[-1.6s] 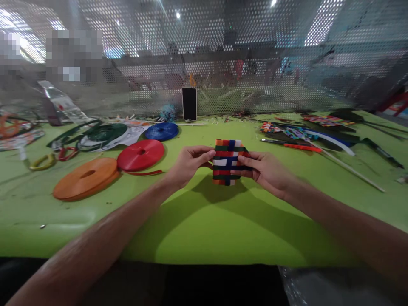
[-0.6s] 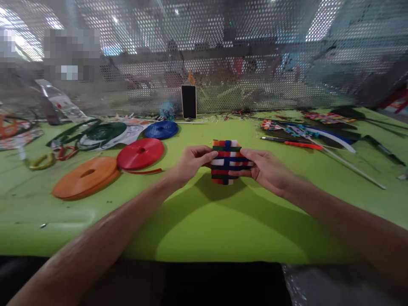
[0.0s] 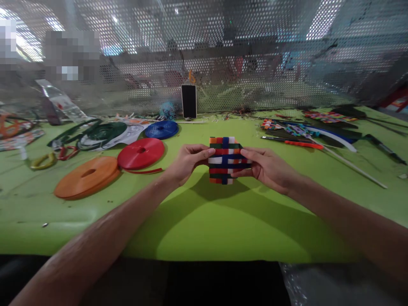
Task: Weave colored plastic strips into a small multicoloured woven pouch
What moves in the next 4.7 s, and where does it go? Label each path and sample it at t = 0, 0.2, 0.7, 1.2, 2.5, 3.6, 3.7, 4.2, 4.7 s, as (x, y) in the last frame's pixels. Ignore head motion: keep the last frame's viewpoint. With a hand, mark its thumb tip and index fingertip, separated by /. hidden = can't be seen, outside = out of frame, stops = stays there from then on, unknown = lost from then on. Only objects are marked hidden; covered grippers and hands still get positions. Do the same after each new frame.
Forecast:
multicoloured woven pouch: (225, 161) (221, 156) (223, 154) (228, 151) (224, 151) (215, 165) (215, 165) (217, 167) (222, 173)
left hand: (217, 149)/(214, 152) (214, 142)/(214, 146) (225, 159)/(223, 155) (218, 155)/(220, 148) (220, 151)/(204, 145) (230, 158)/(225, 150) (229, 159)/(226, 149) (228, 159)/(226, 152) (211, 148)/(209, 147)
right hand: (238, 152)/(230, 152) (235, 160)/(230, 155) (236, 157)/(233, 153) (239, 155)/(237, 150) (235, 158)/(235, 153) (232, 158)/(231, 159) (233, 159)/(231, 159) (236, 160)/(236, 163) (235, 163)/(235, 161)

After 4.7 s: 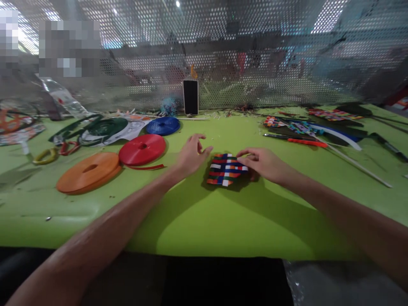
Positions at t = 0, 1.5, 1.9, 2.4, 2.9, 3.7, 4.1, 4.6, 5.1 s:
multicoloured woven pouch: (225, 170) (235, 174) (235, 174) (235, 174) (225, 173) (228, 175) (226, 175) (226, 179) (228, 165)
left hand: (213, 145)/(211, 144) (241, 175)/(237, 159) (237, 180)/(237, 163) (215, 151)/(220, 147) (219, 161)/(220, 156) (224, 160)/(221, 156) (221, 161)/(221, 156) (220, 165)/(221, 161) (223, 159)/(224, 150)
right hand: (237, 160)/(237, 159) (245, 204)/(235, 175) (244, 202)/(235, 173) (247, 162)/(240, 157) (226, 170)/(231, 159) (230, 170)/(223, 157) (231, 171)/(223, 157) (229, 175)/(221, 162) (234, 163)/(230, 151)

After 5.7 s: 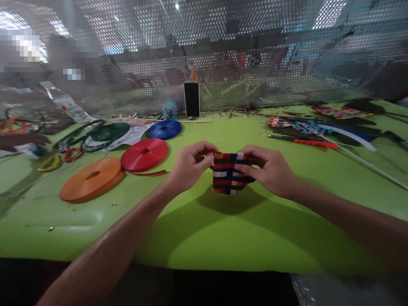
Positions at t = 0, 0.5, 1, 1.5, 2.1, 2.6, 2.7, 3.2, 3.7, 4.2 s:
multicoloured woven pouch: (229, 173) (239, 157) (244, 153) (243, 164) (239, 164) (236, 160) (236, 159) (234, 158) (233, 161) (237, 167)
left hand: (214, 156)/(219, 155) (223, 161)/(235, 159) (224, 166)/(237, 165) (225, 162)/(231, 157) (223, 159)/(230, 157) (225, 160)/(231, 158) (226, 160)/(232, 159) (229, 162)/(235, 162) (230, 166)/(236, 155) (223, 165)/(233, 155)
right hand: (236, 166)/(236, 162) (247, 159)/(243, 161) (250, 161)/(248, 160) (249, 161)/(249, 164) (249, 159)/(244, 160) (253, 160)/(246, 164) (254, 159)/(247, 164) (251, 155)/(246, 160) stops

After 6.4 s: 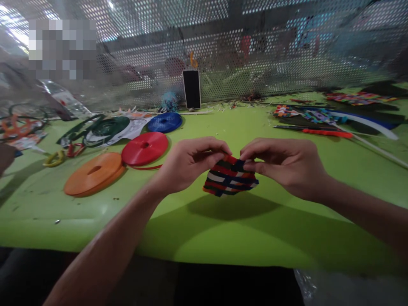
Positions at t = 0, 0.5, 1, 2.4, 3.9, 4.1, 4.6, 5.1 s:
multicoloured woven pouch: (229, 177) (228, 180) (234, 188) (234, 181) (240, 184) (239, 178) (237, 152) (240, 149)
left hand: (223, 155)/(231, 155) (223, 155)/(231, 156) (233, 161)/(230, 158) (231, 156)/(235, 163) (240, 164)/(231, 172) (235, 162)/(221, 173) (222, 148)/(226, 147) (230, 153)/(229, 146)
right hand: (246, 164)/(243, 162) (243, 169)/(242, 160) (246, 171)/(244, 159) (244, 167)/(242, 160) (242, 159)/(237, 161) (243, 155)/(237, 156) (252, 159)/(238, 160) (260, 150)/(245, 150)

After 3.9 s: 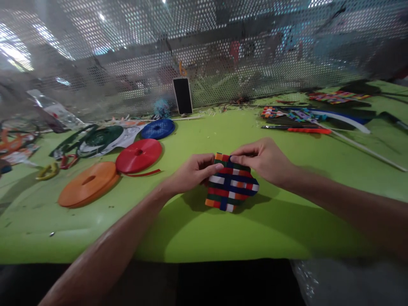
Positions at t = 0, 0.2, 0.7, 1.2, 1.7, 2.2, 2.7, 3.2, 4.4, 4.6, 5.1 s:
multicoloured woven pouch: (229, 183) (228, 178) (222, 153) (225, 150) (225, 160) (226, 163) (227, 161) (222, 158) (213, 153) (212, 155) (212, 157)
left hand: (227, 164)/(220, 172) (223, 162)/(211, 174) (209, 150)/(211, 149) (216, 154)/(215, 147) (220, 163)/(221, 162) (217, 158)/(218, 159) (219, 156)/(222, 154) (212, 149)/(213, 148) (223, 163)/(221, 154) stops
right hand: (230, 160)/(226, 161) (230, 155)/(226, 157) (235, 159)/(224, 161) (242, 150)/(229, 150) (240, 146)/(229, 153) (235, 147)/(227, 153) (236, 145)/(229, 149) (231, 147)/(223, 141) (225, 164)/(228, 160) (225, 164)/(227, 160) (228, 165)/(234, 166)

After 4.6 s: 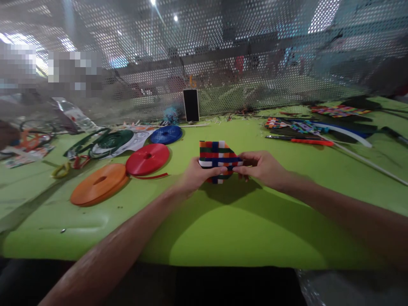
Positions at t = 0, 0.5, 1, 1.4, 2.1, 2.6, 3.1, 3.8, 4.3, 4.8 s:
multicoloured woven pouch: (218, 162) (219, 163) (218, 161) (220, 161) (223, 161) (227, 167) (226, 166) (226, 170) (229, 169) (235, 159)
left hand: (229, 169)/(227, 160) (229, 168)/(226, 161) (225, 159)/(224, 158) (218, 153)/(220, 154) (216, 155)/(219, 157) (224, 164)/(228, 164) (222, 163)/(228, 162) (223, 166)/(227, 158) (218, 164)/(226, 157) (226, 164)/(225, 157)
right hand: (231, 171)/(232, 167) (235, 172)/(239, 173) (237, 158)/(238, 160) (239, 158)/(241, 160) (236, 161)/(242, 160) (236, 164)/(233, 162) (236, 167)/(231, 163) (236, 165)/(235, 164) (237, 164)/(236, 163) (244, 151)/(250, 138)

